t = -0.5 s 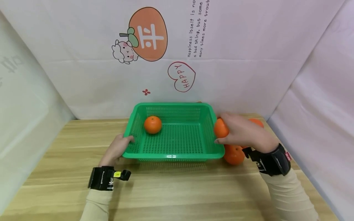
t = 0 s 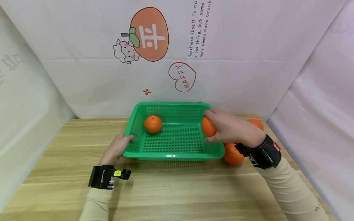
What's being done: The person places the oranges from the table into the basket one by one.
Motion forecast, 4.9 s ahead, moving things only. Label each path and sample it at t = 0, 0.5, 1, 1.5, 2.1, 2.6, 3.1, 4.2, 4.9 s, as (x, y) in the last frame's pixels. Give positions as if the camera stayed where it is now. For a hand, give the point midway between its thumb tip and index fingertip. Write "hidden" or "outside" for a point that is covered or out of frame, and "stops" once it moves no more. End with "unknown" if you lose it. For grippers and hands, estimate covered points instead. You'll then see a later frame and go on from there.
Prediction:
orange: (210, 126) (201, 129) (184, 134) (178, 133) (170, 132) (162, 135) (155, 142) (150, 143) (150, 143)
right hand: (208, 132) (198, 132) (182, 138) (178, 137) (168, 136) (162, 140) (156, 146) (148, 145) (149, 144)

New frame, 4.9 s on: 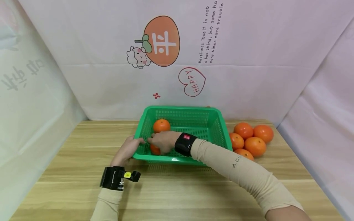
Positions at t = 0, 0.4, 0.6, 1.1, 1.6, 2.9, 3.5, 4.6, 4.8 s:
right hand: (158, 147) (157, 147) (155, 148) (156, 147) (154, 144) (195, 142) (228, 137) (239, 157) (238, 158)

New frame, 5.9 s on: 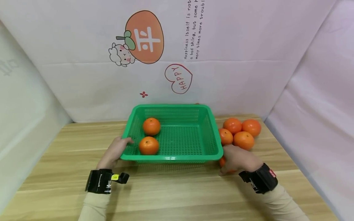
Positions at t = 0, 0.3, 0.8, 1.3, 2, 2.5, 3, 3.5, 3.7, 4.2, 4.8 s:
orange: (229, 163) (229, 162) (228, 162) (228, 163) (228, 163) (231, 161) (236, 156) (239, 152) (239, 152) (232, 149) (227, 143)
right hand: (220, 166) (220, 166) (220, 166) (219, 166) (219, 165) (223, 163) (229, 159) (231, 158) (231, 157) (226, 154) (221, 147)

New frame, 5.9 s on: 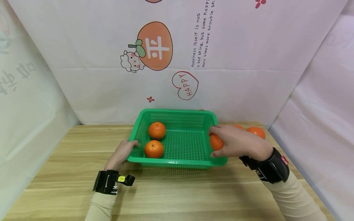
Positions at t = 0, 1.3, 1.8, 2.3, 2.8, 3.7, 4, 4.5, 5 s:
orange: (218, 142) (204, 135) (199, 131) (193, 128) (192, 126) (181, 128) (178, 128) (177, 130) (176, 131)
right hand: (213, 147) (200, 141) (194, 138) (189, 134) (188, 130) (176, 130) (173, 132) (171, 133) (170, 134)

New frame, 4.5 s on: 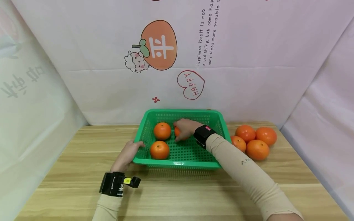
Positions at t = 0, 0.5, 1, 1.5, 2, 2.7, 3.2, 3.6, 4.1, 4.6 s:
right hand: (177, 134) (176, 134) (173, 134) (174, 129) (176, 129) (187, 125) (206, 125) (218, 126) (233, 125) (238, 129)

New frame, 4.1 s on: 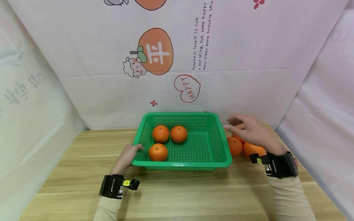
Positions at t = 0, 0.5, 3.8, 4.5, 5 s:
right hand: (228, 125) (234, 130) (225, 156) (228, 151) (230, 150)

